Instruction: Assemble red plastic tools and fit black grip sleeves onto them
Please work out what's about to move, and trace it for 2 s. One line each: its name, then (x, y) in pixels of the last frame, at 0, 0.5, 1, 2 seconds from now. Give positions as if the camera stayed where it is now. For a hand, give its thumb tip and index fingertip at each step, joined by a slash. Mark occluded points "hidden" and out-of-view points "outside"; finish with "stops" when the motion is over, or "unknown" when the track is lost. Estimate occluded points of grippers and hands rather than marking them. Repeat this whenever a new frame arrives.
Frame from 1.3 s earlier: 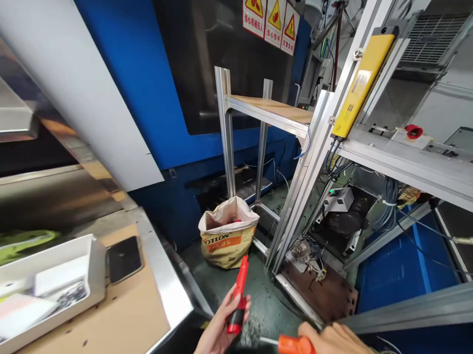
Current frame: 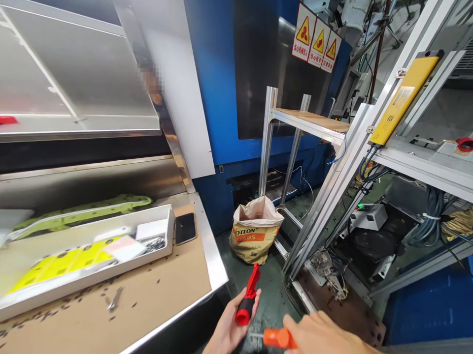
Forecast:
orange air blow gun: (279, 338) (284, 333) (281, 325) (290, 290)
left hand: (252, 291)/(256, 286) (249, 309)/(253, 292) unknown
right hand: (297, 333)/(292, 318) (302, 332)/(298, 320) (298, 333)/(292, 315) (300, 304)/(295, 293)

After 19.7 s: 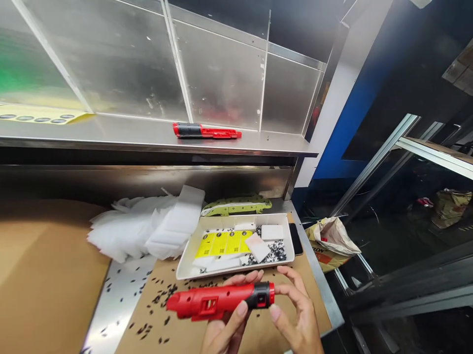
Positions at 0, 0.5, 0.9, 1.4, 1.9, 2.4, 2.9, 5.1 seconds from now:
red plastic tool with black grip: (222, 300) (226, 298) (241, 317) (219, 286) (226, 279) (214, 278) (196, 265) (241, 295)
right hand: (271, 307)/(268, 298) (262, 298)/(254, 292) (260, 293)/(253, 286) (270, 283)/(269, 296) (251, 298)/(244, 281) (281, 277)/(275, 272) (254, 300)/(255, 289) unknown

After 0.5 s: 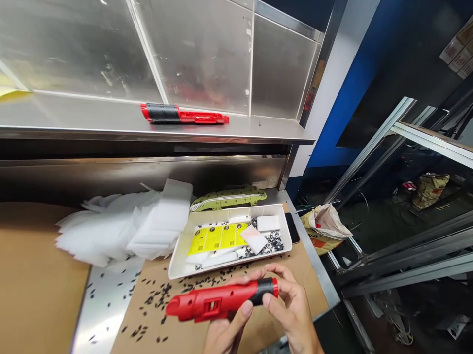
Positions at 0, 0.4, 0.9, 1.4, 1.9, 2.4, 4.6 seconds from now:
red plastic tool with black grip: (223, 299) (241, 317) (214, 286) (221, 278) (208, 278) (186, 267) (239, 294)
right hand: (263, 296)/(254, 288) (260, 290)/(252, 283) (270, 277)/(269, 290) (250, 295)/(241, 277) (279, 268)/(273, 264) (253, 290)/(253, 280) unknown

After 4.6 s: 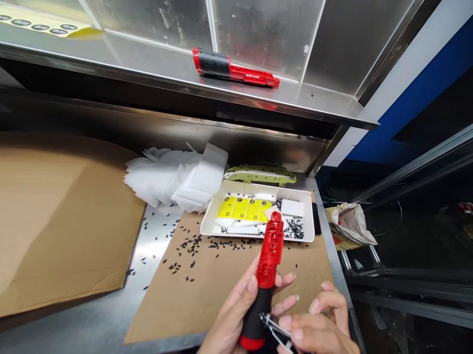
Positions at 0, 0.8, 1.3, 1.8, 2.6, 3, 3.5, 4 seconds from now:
small metal nippers: hidden (282, 330) (283, 331) (284, 330) (295, 328) (289, 327) (289, 325) (307, 326)
left hand: (254, 274)/(267, 254) (257, 272)/(272, 255) (259, 272)/(270, 257) (261, 271)/(275, 262) (260, 268)/(280, 266) (261, 270)/(278, 260) (262, 270)/(270, 259) (261, 267)/(280, 260)

